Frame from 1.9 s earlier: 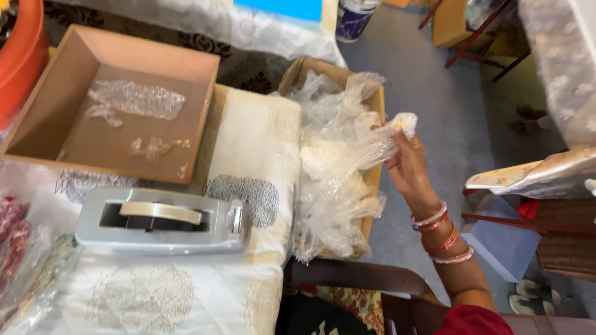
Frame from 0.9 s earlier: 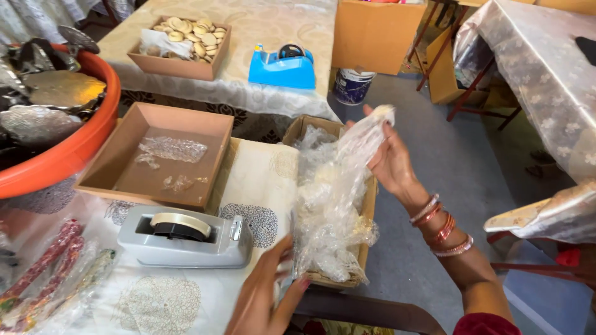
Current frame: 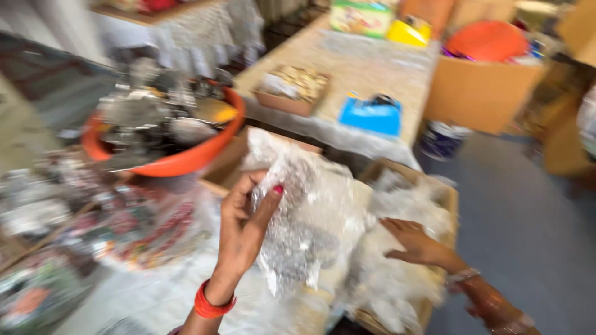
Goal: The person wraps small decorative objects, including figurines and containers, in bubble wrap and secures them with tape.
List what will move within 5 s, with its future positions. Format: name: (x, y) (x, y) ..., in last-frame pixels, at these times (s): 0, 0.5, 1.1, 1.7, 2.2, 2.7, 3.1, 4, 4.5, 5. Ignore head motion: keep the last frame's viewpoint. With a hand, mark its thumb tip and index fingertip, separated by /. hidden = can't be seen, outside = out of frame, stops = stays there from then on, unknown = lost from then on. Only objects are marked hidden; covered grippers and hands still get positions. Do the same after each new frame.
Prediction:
clear bubble wrap sheet: (303, 214) (186, 297) (116, 333) (99, 328) (100, 331) outside outside outside outside outside
left hand: (279, 190)/(280, 179) (147, 295)/(115, 295) outside/(70, 309) outside outside/(19, 327) outside outside outside outside outside
right hand: (385, 253)/(381, 219) (224, 273)/(200, 231) (53, 288)/(53, 256) (96, 231)/(95, 210) (94, 250)/(89, 235) (73, 332)/(56, 302) (74, 304)/(79, 292) (114, 243)/(112, 233) (96, 263)/(85, 257) (76, 278)/(54, 254)

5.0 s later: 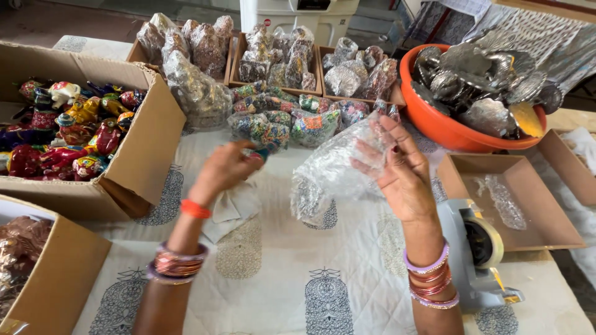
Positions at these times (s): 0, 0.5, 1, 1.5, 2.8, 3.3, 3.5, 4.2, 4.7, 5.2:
clear bubble wrap sheet: (335, 169) (298, 168) (264, 153) (292, 168) (322, 267) stops
thin clear plastic sheet: hidden hidden hidden hidden outside outside outside (426, 229) (410, 212) (390, 201)
ragged bubble wrap sheet: hidden hidden hidden hidden hidden hidden outside (379, 192) (250, 209) (219, 188)
teal painted horse figurine: (258, 154) (336, 324) (325, 220) (328, 218) (312, 224) stops
left hand: (257, 166)/(255, 152) (331, 310)/(345, 309) (321, 214)/(319, 214) (328, 226)/(318, 221) unknown
right hand: (391, 151)/(384, 121) (368, 139)/(305, 137) (303, 137)/(292, 95) (338, 158)/(331, 135) outside outside outside (478, 207)/(491, 181) (449, 199)/(457, 174) (414, 214)/(431, 190)

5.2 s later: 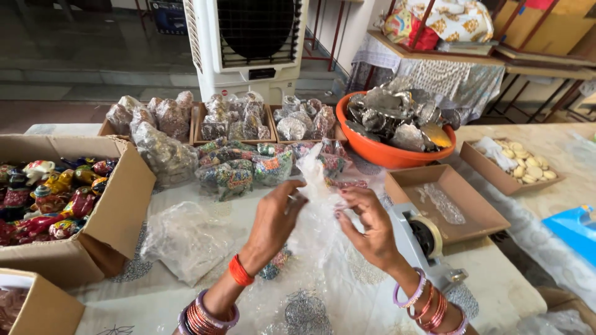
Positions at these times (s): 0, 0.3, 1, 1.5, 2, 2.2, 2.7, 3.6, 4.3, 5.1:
thin clear plastic sheet: (319, 209) (311, 218) (306, 225) (327, 244) (311, 274) (303, 280) (292, 280) (279, 310) stops
ragged bubble wrap sheet: (186, 237) (186, 237) (186, 237) (186, 237) (186, 237) (186, 237) (186, 237) (175, 239) (241, 218) (244, 199)
left hand: (308, 207)/(298, 181) (266, 182)/(267, 175) (286, 185)/(289, 174) (300, 276)/(306, 239) outside/(276, 294) (273, 279)/(258, 251) (261, 233)/(258, 233) (204, 252)/(185, 226) (219, 181)/(224, 176) (218, 162)/(216, 164)
right hand: (341, 218)/(345, 195) (345, 209)/(350, 185) (301, 237)/(327, 181) (355, 185)/(353, 178) (302, 197)/(303, 192) (297, 201)/(296, 199) (296, 195)/(296, 191) (267, 249)/(261, 226) (277, 218)/(270, 204) (268, 205)/(269, 199)

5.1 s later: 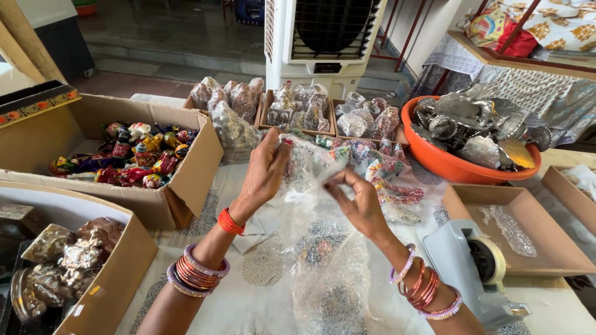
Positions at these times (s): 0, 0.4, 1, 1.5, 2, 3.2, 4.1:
ragged bubble wrap sheet: (303, 181) (314, 182) (325, 223) (339, 284) (334, 301) (343, 276) (299, 295)
left hand: (286, 142)/(283, 143) (259, 130)/(255, 129) (272, 146)/(272, 141) (335, 211)/(318, 207) (327, 217)/(314, 197) (324, 246)/(308, 221) (309, 231)/(300, 209)
right hand: (327, 191)/(327, 185) (372, 159)/(372, 162) (380, 212)/(373, 210) (393, 300)/(396, 264) (332, 265)/(327, 232) (353, 249)/(357, 232) (111, 268)/(58, 270)

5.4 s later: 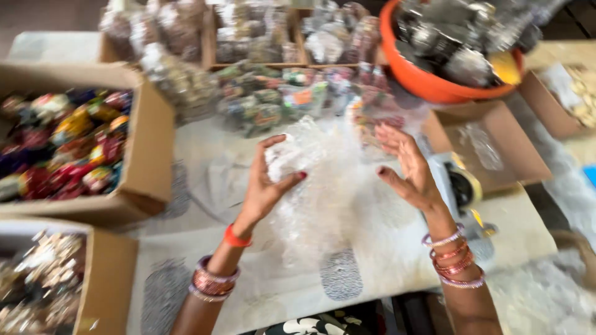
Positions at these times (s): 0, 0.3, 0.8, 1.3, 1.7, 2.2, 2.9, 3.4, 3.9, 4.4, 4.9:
ragged bubble wrap sheet: (315, 191) (516, 161) outside outside outside (591, 235) (520, 215) (514, 200) (512, 207) (518, 204) (511, 200)
grey tape dispenser: (458, 195) (458, 195) (458, 195) (458, 195) (458, 195) (458, 195) (458, 195) (458, 195) (485, 156) (474, 148) (435, 157)
left hand: (305, 174)/(286, 138) (491, 180)/(528, 129) outside outside outside (583, 187)/outside (507, 187)/(508, 159) (476, 216)/(496, 192) (478, 208)/(480, 194) (488, 156)/(487, 130) (478, 177)/(481, 156)
right hand: (375, 174)/(383, 132) (487, 243)/(519, 200) outside outside outside/(557, 203) outside (528, 229)/(540, 203) (500, 220)/(527, 195) (476, 219)/(478, 197) (476, 216)/(473, 196) (436, 225)/(439, 206)

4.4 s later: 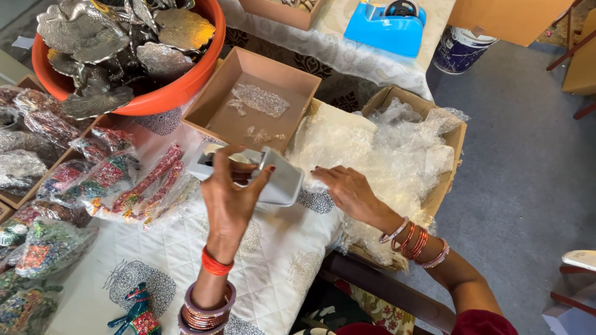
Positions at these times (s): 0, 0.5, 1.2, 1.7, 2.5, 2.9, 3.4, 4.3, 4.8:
ragged bubble wrap sheet: (345, 163) (330, 179) (324, 189) stops
grey tape dispenser: (250, 175) (247, 181) (237, 184) (237, 184) (237, 184) (237, 184) (237, 184) (237, 184) hidden
crumpled white bubble wrap piece: hidden hidden (399, 163) (411, 164) (400, 160) (409, 161) (432, 125) (297, 178) (163, 227)
left hand: (269, 170)/(243, 149) (286, 185)/(268, 167) (370, 252)/(389, 235) (352, 237)/(351, 213) (354, 209)/(373, 184) (369, 243)/(360, 237) (389, 211)/(396, 191) (295, 181)/(286, 152) (160, 242)/(182, 221)
right hand: (332, 186)/(314, 174) (306, 229)/(295, 210) (391, 236)/(395, 200) (446, 175)/(441, 157) (393, 210)/(399, 174) (438, 148)/(433, 132) (461, 109)/(467, 86) (410, 184)/(422, 137) (207, 278)/(181, 260)

